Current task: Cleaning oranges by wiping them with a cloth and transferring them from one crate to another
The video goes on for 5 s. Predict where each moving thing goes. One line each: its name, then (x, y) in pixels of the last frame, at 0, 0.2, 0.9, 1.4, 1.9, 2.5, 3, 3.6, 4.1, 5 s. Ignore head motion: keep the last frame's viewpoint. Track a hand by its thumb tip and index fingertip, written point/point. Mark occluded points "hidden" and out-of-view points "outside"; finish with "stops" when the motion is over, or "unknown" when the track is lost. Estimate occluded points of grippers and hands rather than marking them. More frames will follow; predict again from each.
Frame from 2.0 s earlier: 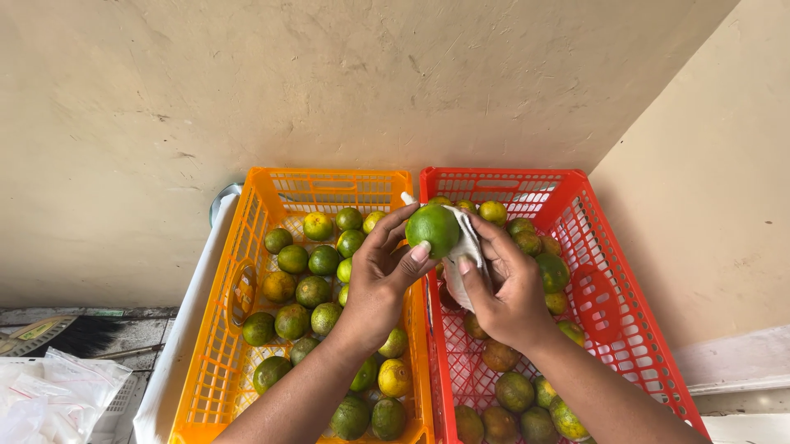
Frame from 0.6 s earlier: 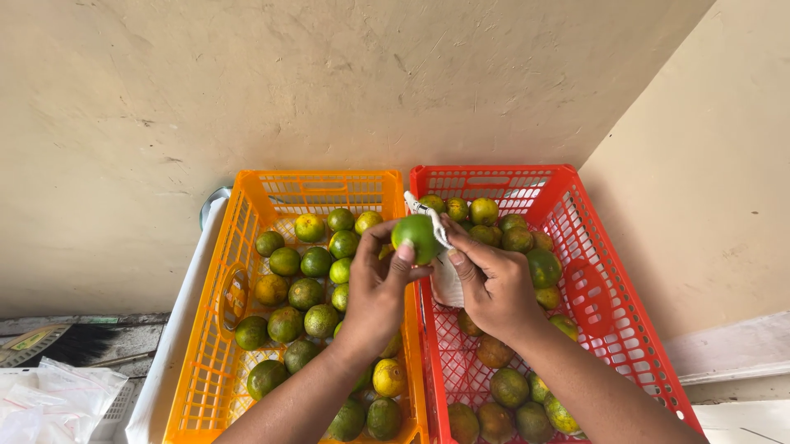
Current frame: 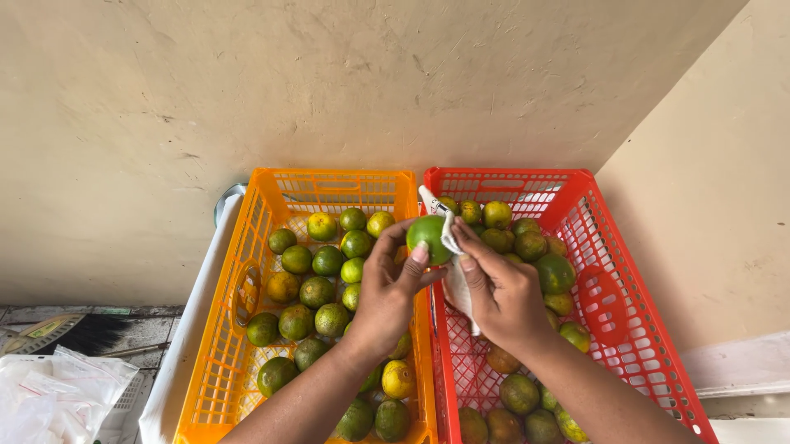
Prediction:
white cloth with printed lettering: (453, 253) (456, 255) (468, 255) (468, 256) (462, 264) (458, 246) (456, 251) (454, 238) (452, 236) (463, 263)
green orange with a yellow patch: (430, 239) (434, 242) (445, 251) stops
left hand: (422, 248)/(422, 222) (421, 244)/(425, 222) (433, 251)/(444, 223) (425, 252)/(429, 222) (434, 253)/(434, 220) (443, 265)/(437, 231) (431, 256)/(420, 216) (430, 251)/(439, 228) (412, 241)/(433, 226) (420, 240)/(445, 230)
right hand: (466, 254)/(451, 229) (469, 253)/(454, 228) (493, 256)/(456, 234) (468, 258)/(463, 219) (469, 259)/(466, 224) (458, 272)/(458, 236) (458, 269)/(451, 233) (454, 274)/(448, 240) (460, 271)/(452, 237) (476, 260)/(467, 225)

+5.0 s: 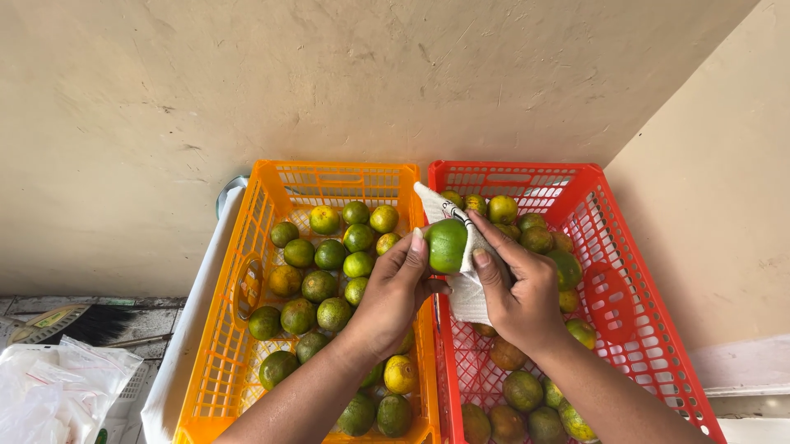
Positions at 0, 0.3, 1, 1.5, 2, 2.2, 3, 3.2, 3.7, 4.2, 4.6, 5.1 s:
white cloth with printed lettering: (468, 259) (469, 249) (475, 252) (480, 262) (473, 269) (460, 232) (466, 243) (469, 239) (476, 257) (478, 276) (471, 272) (475, 256)
left hand: (424, 235)/(449, 225) (425, 237)/(437, 235) (457, 272)/(456, 233) (455, 266)/(452, 221) (458, 265)/(449, 219) (430, 244)/(433, 220) (426, 239)/(437, 227) (443, 251)/(446, 220) (430, 241)/(443, 224) (435, 244)/(445, 238) (451, 261)/(443, 218) (430, 241)/(442, 219)
right hand: (481, 255)/(472, 220) (471, 260)/(468, 221) (481, 257)/(472, 217) (494, 246)/(471, 211) (489, 249)/(476, 210) (459, 267)/(453, 228) (468, 266)/(463, 223) (473, 263)/(467, 217) (476, 254)/(472, 219) (489, 237)/(471, 207) (475, 255)/(464, 218) (473, 250)/(470, 208)

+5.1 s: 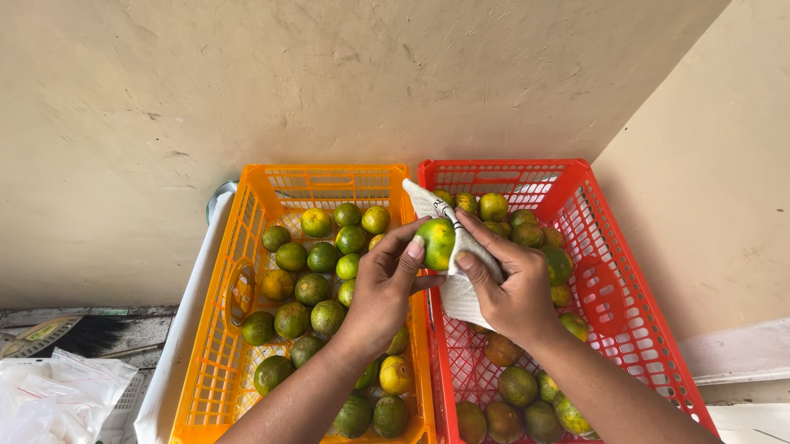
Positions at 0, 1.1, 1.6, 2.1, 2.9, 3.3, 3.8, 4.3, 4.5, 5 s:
white cloth with printed lettering: (463, 254) (459, 251) (464, 245) (465, 243) (473, 246) (461, 251) (445, 225) (454, 232) (456, 248) (459, 251)
left hand: (418, 241)/(430, 218) (416, 243)/(432, 224) (428, 245)/(431, 233) (431, 254)/(427, 232) (432, 255)/(432, 231) (422, 238)/(430, 214) (432, 249)/(431, 210) (434, 254)/(432, 214) (435, 256)/(416, 208) (439, 259)/(436, 208)
right hand: (461, 248)/(457, 207) (468, 247)/(450, 219) (458, 257)/(457, 202) (466, 249)/(453, 214) (465, 250)/(453, 215) (464, 258)/(449, 214) (453, 272)/(441, 225) (448, 273)/(454, 222) (453, 263)/(452, 217) (461, 258)/(453, 215)

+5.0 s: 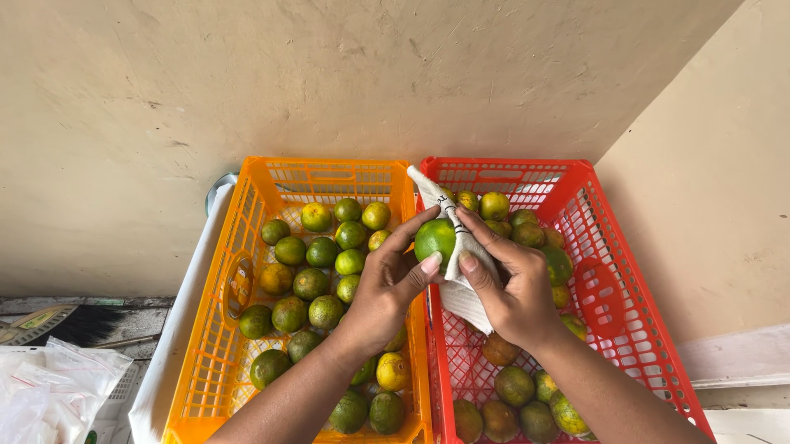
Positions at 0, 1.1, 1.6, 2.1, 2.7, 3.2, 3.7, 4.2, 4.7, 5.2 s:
white cloth with printed lettering: (463, 250) (469, 273) (460, 247) (467, 267) (465, 271) (465, 273) (463, 271) (471, 262) (471, 255) (480, 257)
green orange with a yellow patch: (436, 243) (447, 245) (437, 241) (445, 241) (447, 244) (443, 243) (440, 240) (441, 239) (442, 246) (451, 252)
left hand: (442, 258)/(440, 206) (449, 268)/(440, 214) (435, 253)/(435, 209) (433, 249)/(436, 208) (439, 251)/(445, 210) (426, 245)/(436, 211) (415, 237)/(433, 208) (417, 233)/(431, 208) (453, 261)/(440, 215) (455, 266)/(445, 221)
right hand: (464, 257)/(457, 214) (486, 237)/(461, 206) (460, 256)/(458, 214) (473, 243)/(460, 202) (477, 241)/(454, 206) (474, 239)/(452, 207) (468, 246)/(451, 205) (472, 243)/(477, 224) (467, 244)/(470, 241) (478, 232)/(476, 236)

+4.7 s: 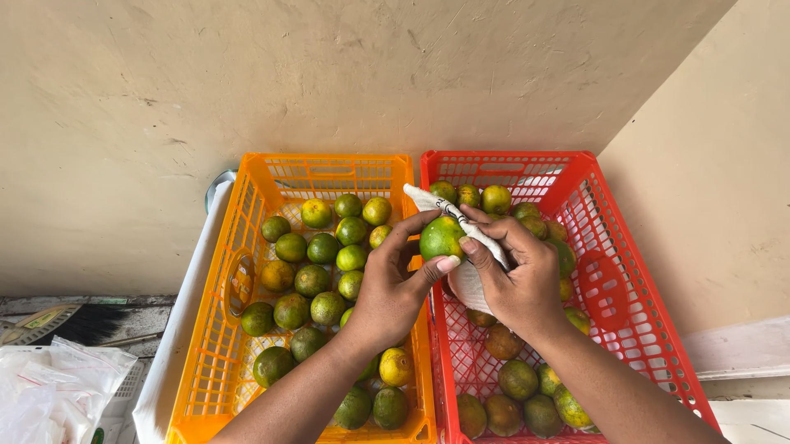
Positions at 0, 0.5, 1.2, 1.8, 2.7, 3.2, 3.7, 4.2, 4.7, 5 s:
white cloth with printed lettering: (472, 249) (480, 251) (465, 242) (463, 245) (461, 257) (460, 259) (451, 246) (482, 253) (476, 262) (478, 266)
green orange with a yellow patch: (442, 241) (452, 246) (434, 233) (430, 230) (425, 232) (425, 229) (418, 226) (416, 223) hidden hidden
left hand: (453, 255)/(440, 209) (455, 261)/(445, 215) (439, 240)/(424, 205) (434, 239)/(419, 203) (439, 242)/(417, 205) (441, 242)/(415, 204) (430, 233)/(410, 199) (412, 221)/(402, 197) (370, 240)/(364, 230) (356, 229)/(341, 212)
right hand: (467, 238)/(470, 235) (478, 226)/(476, 230) (471, 230)/(462, 215) (469, 231)/(457, 218) (465, 241)/(451, 229) (467, 242)/(453, 229) (459, 243)/(446, 229) (496, 214)/(485, 212) (497, 212)/(492, 212) (503, 213)/(494, 212)

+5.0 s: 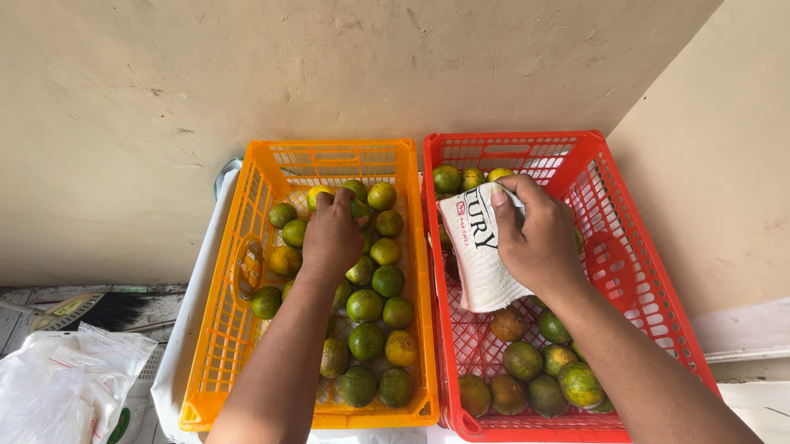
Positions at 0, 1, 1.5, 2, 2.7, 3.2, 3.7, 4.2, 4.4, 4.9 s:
white cloth with printed lettering: (480, 247) (480, 249) (484, 239) (507, 201) (580, 127) (538, 200) (525, 225) (493, 214) (492, 211) (476, 220)
large dark green orange: (558, 237) (558, 237) (558, 237) (558, 237) (558, 237) (552, 241) (508, 238) (476, 232) (463, 216) (451, 214)
small yellow-green orange: (320, 197) (302, 192) (293, 190) stops
left hand: (361, 214)/(347, 198) (312, 207)/(293, 191) (381, 213)/(363, 208) (408, 221)/(394, 212) (423, 217)/(413, 207) (424, 219)/(414, 210) (461, 232)/(453, 202) (480, 263)/(469, 205) (472, 241)/(455, 190) (456, 237)/(448, 188)
right hand: (504, 193)/(496, 193) (493, 198)/(486, 200) (490, 212)/(500, 190) (524, 222)/(520, 195) (607, 160)/(610, 154) (557, 254)/(560, 218) (495, 249)/(512, 212) (476, 242)/(496, 206) (475, 229)/(475, 192) (479, 205)/(482, 194)

